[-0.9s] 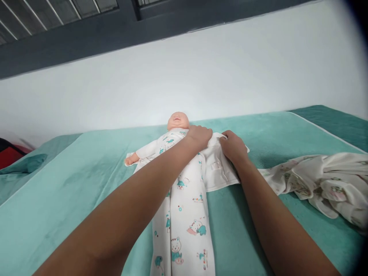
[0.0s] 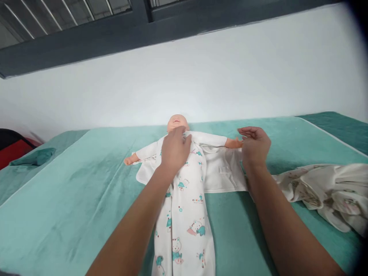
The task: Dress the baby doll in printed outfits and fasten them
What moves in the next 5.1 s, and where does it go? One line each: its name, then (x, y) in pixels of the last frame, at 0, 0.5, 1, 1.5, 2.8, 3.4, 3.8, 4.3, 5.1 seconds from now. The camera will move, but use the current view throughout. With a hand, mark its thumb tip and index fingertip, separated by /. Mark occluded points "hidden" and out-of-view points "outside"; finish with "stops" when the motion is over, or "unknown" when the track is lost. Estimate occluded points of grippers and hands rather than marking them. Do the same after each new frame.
white baby pants with teal bear print: (184, 205) (182, 195) (183, 203) (183, 209) (187, 211) (187, 212) (186, 213) (189, 218) (188, 223)
white baby shirt with faint print: (221, 169) (206, 182) stops
left hand: (190, 136)/(189, 128) (168, 143)/(167, 140) (169, 146)/(167, 154) (160, 145)/(154, 161) (168, 158)/(156, 164) (168, 160)/(164, 165) (166, 160)/(161, 165) (163, 165)/(162, 167) (161, 177)/(159, 182)
right hand: (244, 141)/(241, 130) (194, 146)/(193, 141) (197, 145)/(201, 150) (197, 148)/(210, 159) (199, 162)/(200, 165) (197, 174)/(199, 167) (194, 167)/(203, 171) (198, 163)/(209, 171) (197, 182)/(208, 187)

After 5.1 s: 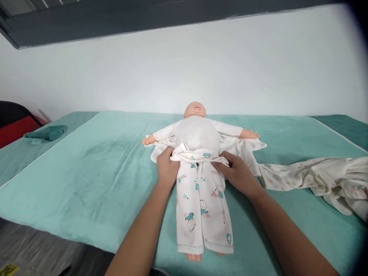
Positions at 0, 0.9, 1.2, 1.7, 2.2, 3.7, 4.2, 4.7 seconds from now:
white baby pants with teal bear print: (201, 198) (202, 202) (202, 208) (198, 200) (198, 201) (201, 208) outside (224, 269)
left hand: (177, 156)/(176, 160) (179, 171)/(176, 175) (180, 174)/(178, 181) (180, 179)/(179, 175) (201, 262)/(179, 183) (202, 236)/(202, 199) unknown
right hand: (213, 162)/(222, 168) (216, 185)/(221, 181) (213, 194)/(224, 195) (218, 191)/(220, 185) (219, 256)/(218, 190) (256, 233)/(236, 214) unknown

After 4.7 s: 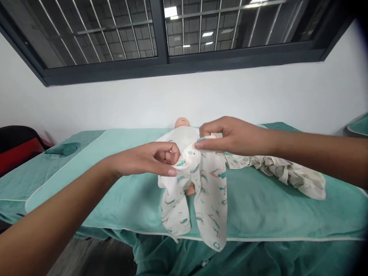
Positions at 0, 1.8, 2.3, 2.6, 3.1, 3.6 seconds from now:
baby doll with white cloth body: (184, 138) (190, 144) (172, 144) (158, 143) (136, 150) (138, 147)
white baby pants with teal bear print: (194, 182) (161, 174) (161, 174) (161, 174) (161, 174) (163, 182)
white baby shirt with faint print: (210, 149) (210, 149) (210, 149) (210, 149) (210, 149) (195, 154)
left hand: (178, 173)/(176, 167) (188, 148)/(189, 148) unknown
right hand: (195, 146)/(215, 147) (191, 131)/(197, 128) unknown

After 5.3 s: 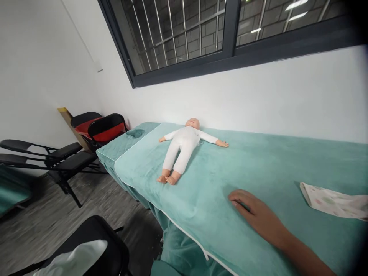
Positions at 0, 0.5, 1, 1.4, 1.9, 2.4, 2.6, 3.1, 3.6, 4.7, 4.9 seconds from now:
cream baby shirt with green print: (333, 202) (333, 202) (333, 202) outside (300, 164) (278, 166) (262, 170) (250, 172) (223, 175) (198, 172) (226, 177)
cream baby pants with green print: outside outside outside outside (337, 195) (361, 195) (365, 200) (365, 200) (293, 216) outside outside
right hand: (233, 201)/(229, 204) (244, 208)/(237, 207) outside outside (324, 135)/(316, 138) (285, 156)/(278, 146) (276, 163)/(261, 155) (276, 157)/(272, 152) (263, 180)/(260, 175) outside/(357, 201) (258, 191)/(254, 170)

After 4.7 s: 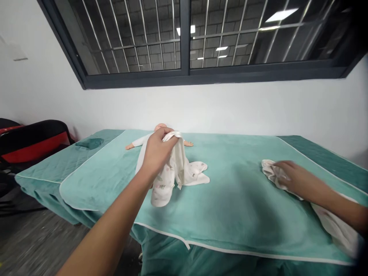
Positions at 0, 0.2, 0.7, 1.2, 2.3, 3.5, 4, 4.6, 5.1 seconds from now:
cream baby shirt with green print: (175, 169) (198, 167) (200, 177) (208, 164) (211, 162) (216, 187) (213, 175) (211, 168) (211, 162)
cream baby pants with green print: (302, 192) (311, 192) stops
left hand: (178, 136)/(178, 137) (207, 143)/(206, 141) (196, 143)/(199, 139) (176, 146)/(183, 144) (178, 144)/(191, 134) (203, 163)/(201, 159) (201, 154)/(195, 148) (200, 149)/(195, 146) (199, 168)/(199, 165)
right hand: (266, 172)/(261, 164) (218, 169)/(214, 156) (209, 143)/(201, 138) (236, 149)/(231, 149) (243, 145)/(240, 149) (211, 163)/(215, 158) (212, 154)/(212, 147) (213, 150)/(212, 145) (216, 175)/(215, 164)

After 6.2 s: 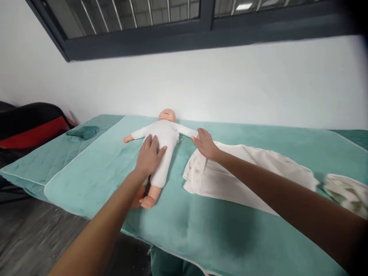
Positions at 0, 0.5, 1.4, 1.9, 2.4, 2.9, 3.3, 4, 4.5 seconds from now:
baby doll with white cloth body: (161, 140) (164, 141) (250, 173) (250, 176) (272, 180) (266, 179) (266, 173) (264, 169) (254, 170)
cream baby shirt with green print: (244, 175) (244, 175) (244, 175) (198, 172) (219, 175) (217, 176) (219, 174) (219, 175) (215, 170)
left hand: (165, 147)/(156, 137) (155, 135)/(161, 140) (228, 167)/(224, 161) (216, 169)/(220, 163) (197, 151)/(196, 150) (207, 152)/(206, 152) (210, 155)/(210, 146) (221, 137)/(223, 140) (235, 142)/(231, 133)
right hand: (193, 137)/(197, 131) (168, 118)/(174, 125) (249, 135)/(249, 141) (192, 154)/(195, 150) (215, 155)/(220, 151) (213, 150)/(213, 146) (298, 151)/(296, 163) (282, 153)/(281, 153) (276, 159)/(268, 156)

